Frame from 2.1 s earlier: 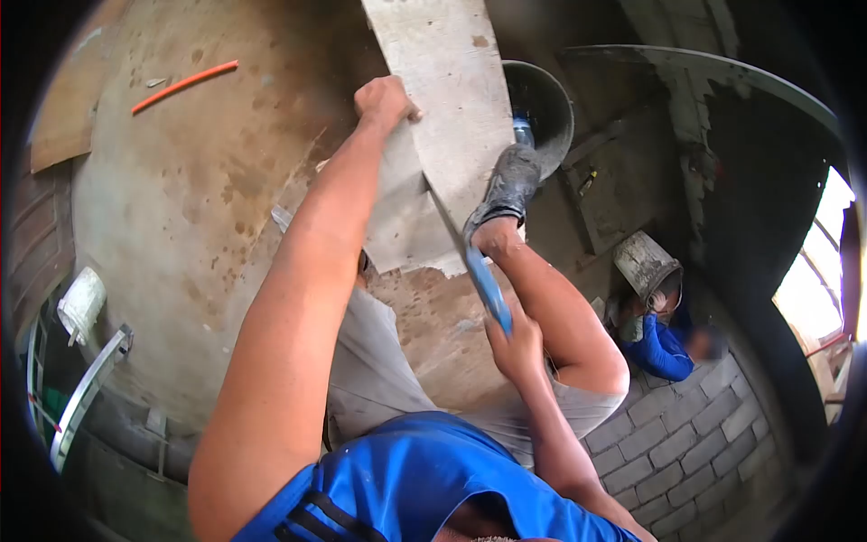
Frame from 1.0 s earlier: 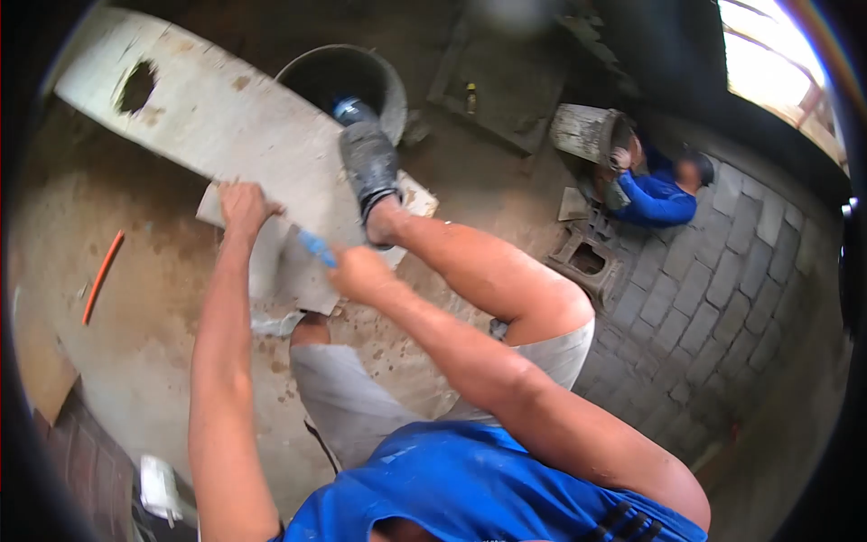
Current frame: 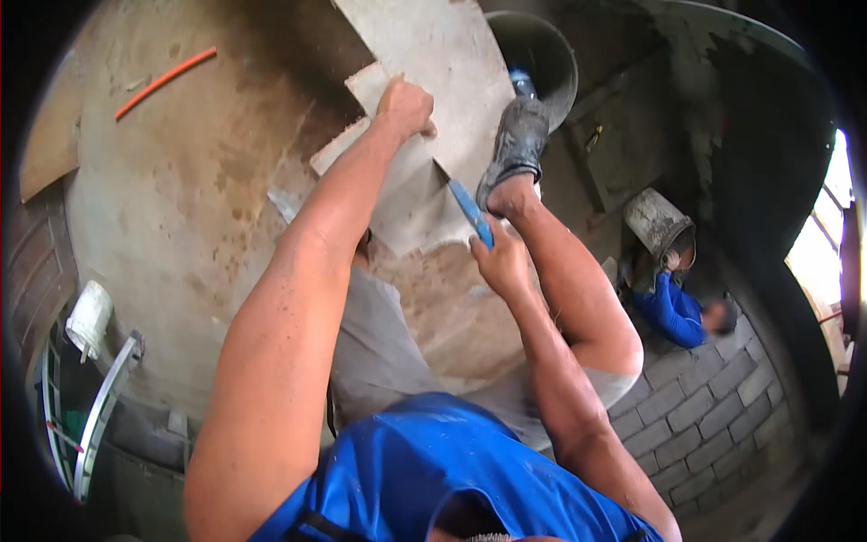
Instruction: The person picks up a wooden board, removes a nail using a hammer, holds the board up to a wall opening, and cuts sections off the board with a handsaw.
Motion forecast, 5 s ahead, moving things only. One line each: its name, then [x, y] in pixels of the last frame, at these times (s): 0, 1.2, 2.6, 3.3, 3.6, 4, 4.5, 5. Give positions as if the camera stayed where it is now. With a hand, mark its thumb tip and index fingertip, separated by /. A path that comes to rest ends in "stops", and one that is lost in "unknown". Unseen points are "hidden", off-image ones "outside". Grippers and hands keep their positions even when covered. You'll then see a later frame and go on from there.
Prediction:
handsaw with blue handle: [461, 198] [453, 205] [463, 218] [458, 247] [457, 256] [529, 256] [578, 234] [554, 227]
long whitish plywood board with a hole: [433, 75] [430, 73] [402, 70] [419, 88] [436, 99] [422, 122] [486, 105] [484, 96]
left hand: [425, 140]/[413, 124] [419, 128]/[415, 129] [432, 163]/[427, 161] [421, 173]/[422, 164] [434, 191]/[433, 188] [480, 223]/[471, 215] [512, 177]/[501, 164] [552, 140]/[554, 105]
right hand: [476, 236]/[481, 214] [478, 250]/[481, 228] [476, 250]/[482, 233] [470, 272]/[475, 261] [472, 279]/[477, 272] [544, 275]/[546, 265] [587, 251]/[582, 233] [567, 261]/[564, 240]

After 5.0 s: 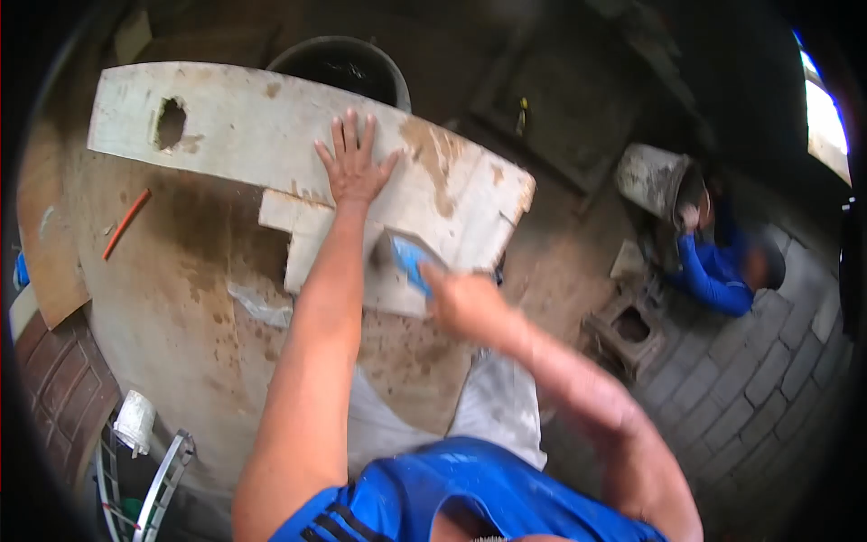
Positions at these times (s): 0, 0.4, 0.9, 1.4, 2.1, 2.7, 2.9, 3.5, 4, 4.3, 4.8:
handsaw with blue handle: [405, 257] [415, 204] [429, 201] [457, 176] [455, 212] [678, 359] [570, 288] hidden hidden hidden [501, 254]
long whitish plywood board with a hole: [312, 146] [321, 130] [321, 130] [321, 130] [321, 130] [334, 130] [355, 128] [369, 144] [362, 143] [359, 154] [367, 139]
left hand: [401, 151]/[375, 113] [403, 118]/[369, 86] [400, 115]/[368, 85] [403, 112]/[370, 85] [405, 113]/[365, 82] [407, 105]/[383, 73] [458, 112]/[459, 76] unknown
right hand: [442, 295]/[432, 268] [445, 210]/[438, 199] [466, 238]/[460, 213] [496, 207]/[482, 188] [543, 267]/[536, 250] [654, 398]/[662, 406] [554, 331]/[567, 326] [519, 138]/[530, 137] [525, 154]/[541, 158] [515, 154]/[526, 155] [531, 270]/[531, 272]

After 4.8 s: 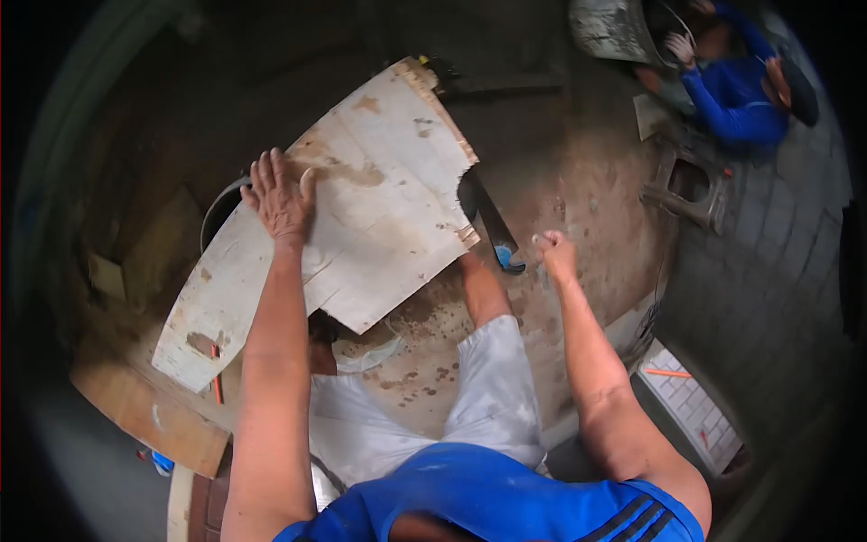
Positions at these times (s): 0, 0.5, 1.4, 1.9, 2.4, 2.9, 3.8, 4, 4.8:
handsaw with blue handle: [496, 233] [489, 225] [532, 263] [460, 276] [431, 251] [412, 230] [412, 233] [418, 240] [409, 237]
long whitish plywood board with a hole: [318, 217] [299, 225] [299, 225] [299, 225] [299, 225] [300, 233] [289, 248] [284, 258] [288, 236]
left hand: [312, 170]/[276, 148] [309, 165]/[280, 146] [313, 168]/[281, 145] [333, 209]/[307, 174] [337, 216]/[313, 180] [340, 169]/[309, 153] [283, 277]/[243, 241] [219, 340]/[183, 307] [394, 124]/[362, 98]
right hand: [533, 233]/[536, 231] [503, 268]/[510, 262] [540, 319]/[544, 313] [518, 371]/[527, 346] [480, 320]/[480, 291] [443, 284]/[447, 254] [448, 290]/[452, 265] [450, 291]/[456, 270] [441, 296]/[448, 259]

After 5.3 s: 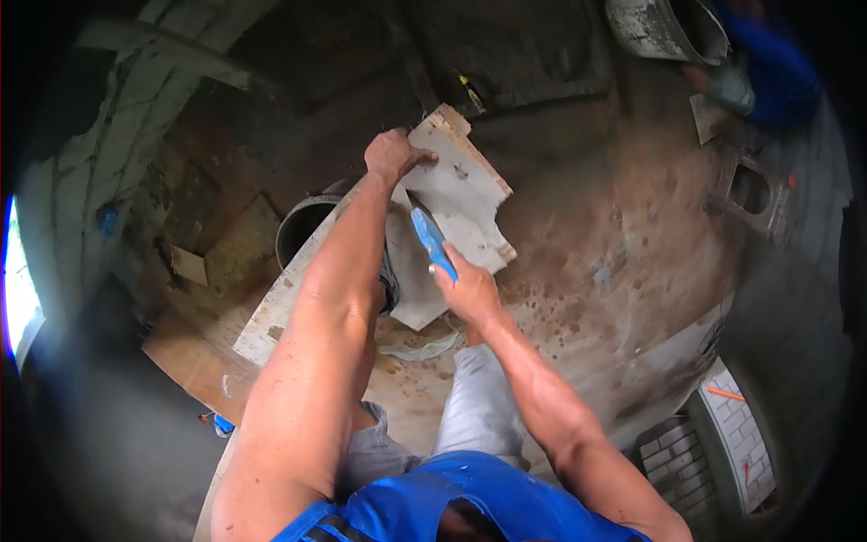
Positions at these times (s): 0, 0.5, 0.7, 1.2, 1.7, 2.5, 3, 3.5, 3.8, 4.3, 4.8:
handsaw with blue handle: [425, 229] [418, 243] [467, 284] [475, 282] [499, 313] [460, 248] [468, 256] [477, 265] [504, 313] [529, 386] [590, 443]
long whitish plywood board with a hole: [355, 237] [358, 250] [360, 248] [357, 243] [351, 248] [350, 250] [351, 255] [352, 258] [348, 251] [341, 250] [326, 248]
left hand: [433, 155]/[405, 143] [432, 168]/[409, 140] [427, 159]/[406, 132] [432, 153]/[396, 137] [434, 158]/[404, 147] [432, 179]/[403, 155] [437, 179]/[411, 152] [442, 182]/[420, 154] [444, 181]/[425, 151] [473, 189]/[450, 166] [499, 313]/[499, 303]
right hand: [436, 266]/[448, 241] [434, 296]/[445, 255] [506, 372]/[512, 329] [505, 350]/[508, 316] [524, 360]/[522, 326] [486, 300]/[487, 274] [497, 308]/[496, 284] [495, 317]/[500, 289] [548, 400]/[556, 373] [560, 461]/[567, 455] [615, 498]/[622, 489]

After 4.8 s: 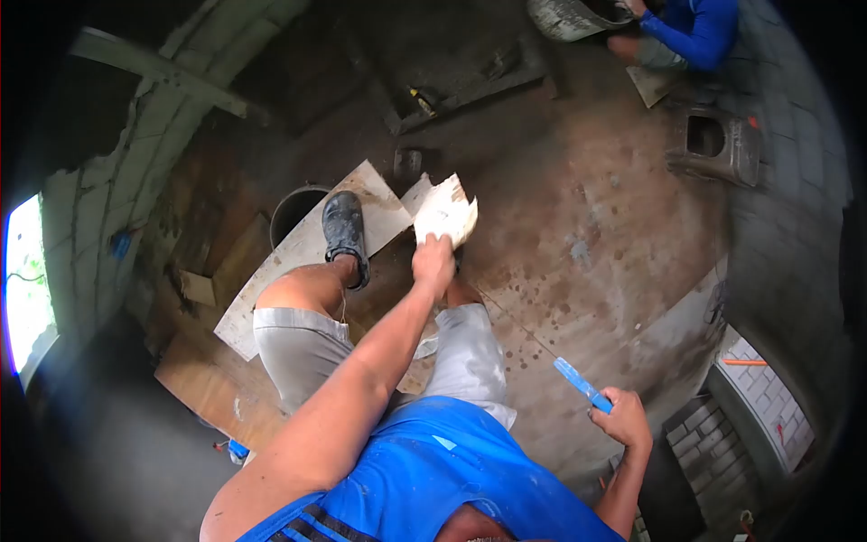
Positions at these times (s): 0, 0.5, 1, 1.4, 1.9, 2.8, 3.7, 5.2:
handsaw with blue handle: [549, 352] [595, 262] [572, 307] [546, 279] [607, 420] [595, 317] [482, 417] [421, 169]
long whitish plywood board with a hole: [314, 244] [314, 244] [314, 244] [314, 244] [314, 244] [318, 256] [287, 450] [189, 363]
L-shaped plywood offcut: [444, 213] [424, 215] [431, 200] [461, 159] [451, 200] [422, 313] outside [141, 300]
left hand: [444, 251]/[443, 243] [386, 258]/[384, 255] [447, 153]/[417, 127] [471, 167]/[463, 165] [464, 171]/[461, 166] [405, 335]/[404, 329] outside [84, 374]/[84, 353]
right hand: [594, 410]/[602, 403] [599, 324]/[602, 326] [577, 352]/[581, 355] [559, 328]/[563, 332] [593, 445]/[596, 447] [599, 368]/[600, 370] [524, 438]/[531, 430] [431, 207]/[448, 204]

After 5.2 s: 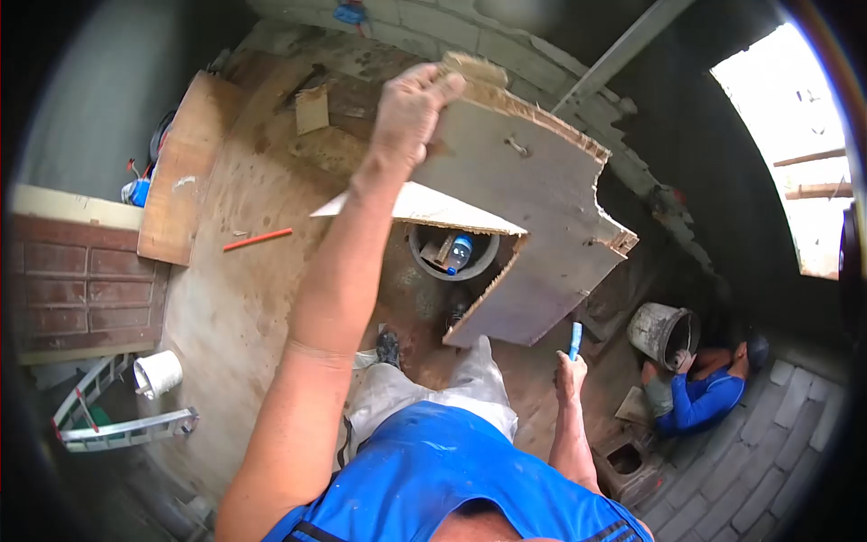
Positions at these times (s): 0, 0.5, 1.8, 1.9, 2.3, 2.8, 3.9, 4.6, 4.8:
handsaw with blue handle: [577, 332] [619, 292] [497, 252] [482, 250] [486, 281] [497, 304] [512, 268] [532, 261] [512, 315]
long whitish plywood board with a hole: [420, 207] [439, 207] [421, 238] [421, 238] [445, 229] [461, 237] hidden [459, 226] [459, 226]
L-shaped plywood offcut: [549, 203] [563, 236] [533, 233] [533, 233] [533, 233] [533, 233] [533, 233] [561, 224] [554, 266]
left hand: [468, 81]/[465, 74] [519, 169]/[516, 167] [376, 269]/[386, 280] [387, 276]/[389, 288] [434, 212]/[430, 189] [458, 246]/[465, 214] unknown
right hand: [558, 347]/[563, 355] [593, 333]/[594, 342] [473, 307]/[477, 312] [458, 302]/[462, 308] [456, 323]/[460, 330] [470, 335]/[476, 339] [490, 306]/[492, 309] [503, 298]/[504, 303] [484, 348]/[487, 351]

